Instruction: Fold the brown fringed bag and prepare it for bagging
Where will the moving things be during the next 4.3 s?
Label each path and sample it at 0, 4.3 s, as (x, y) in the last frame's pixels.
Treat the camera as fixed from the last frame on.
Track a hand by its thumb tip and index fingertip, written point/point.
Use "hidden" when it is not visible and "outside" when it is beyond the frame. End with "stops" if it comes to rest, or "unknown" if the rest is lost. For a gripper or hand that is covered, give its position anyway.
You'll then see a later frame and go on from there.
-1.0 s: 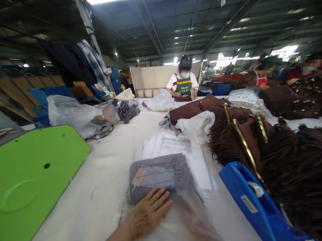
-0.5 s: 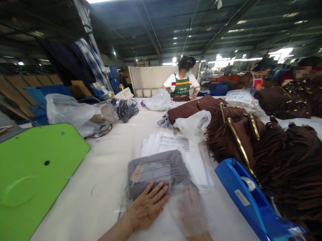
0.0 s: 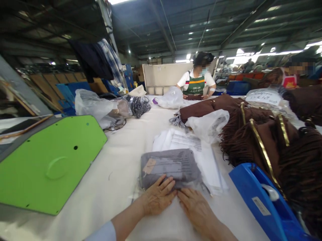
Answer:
right hand: (185, 204)/(178, 198) outside/(315, 229)

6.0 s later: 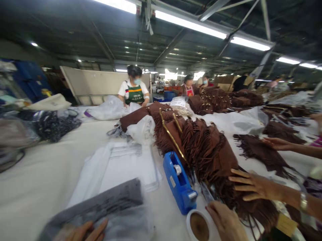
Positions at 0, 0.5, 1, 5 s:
grey item in clear plastic bag: hidden (99, 228) (102, 230) (83, 235)
right hand: (208, 206)/(208, 211) (132, 210)/(134, 215) (140, 191)/(142, 189) outside

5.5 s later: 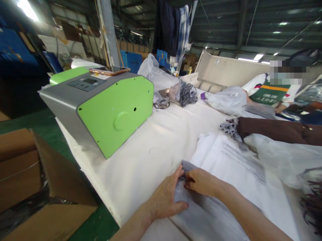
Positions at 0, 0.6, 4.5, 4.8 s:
grey item in clear plastic bag: (206, 211) (224, 218) (153, 139) (153, 139)
left hand: (183, 208)/(180, 167) (173, 188)/(178, 165) unknown
right hand: (188, 185)/(189, 189) (181, 222)/(179, 201) unknown

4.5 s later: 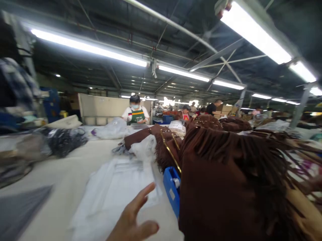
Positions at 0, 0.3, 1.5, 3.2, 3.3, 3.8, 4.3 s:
brown fringed bag: hidden (144, 236) (60, 214) outside outside outside outside

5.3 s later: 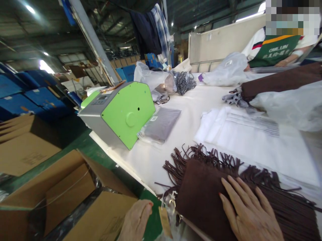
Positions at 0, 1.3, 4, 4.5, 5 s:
left hand: (151, 209)/(155, 210) (168, 194)/(173, 198) (176, 210)/(171, 209) unknown
right hand: (227, 201)/(220, 183) (230, 203)/(222, 186) (229, 205)/(221, 186) (231, 206)/(220, 190) (229, 205)/(221, 186)

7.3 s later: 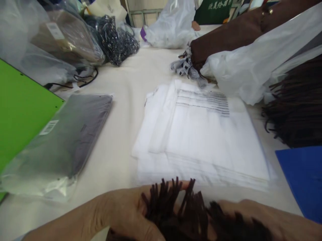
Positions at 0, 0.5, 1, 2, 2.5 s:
brown fringed bag: (186, 221) outside outside hidden hidden

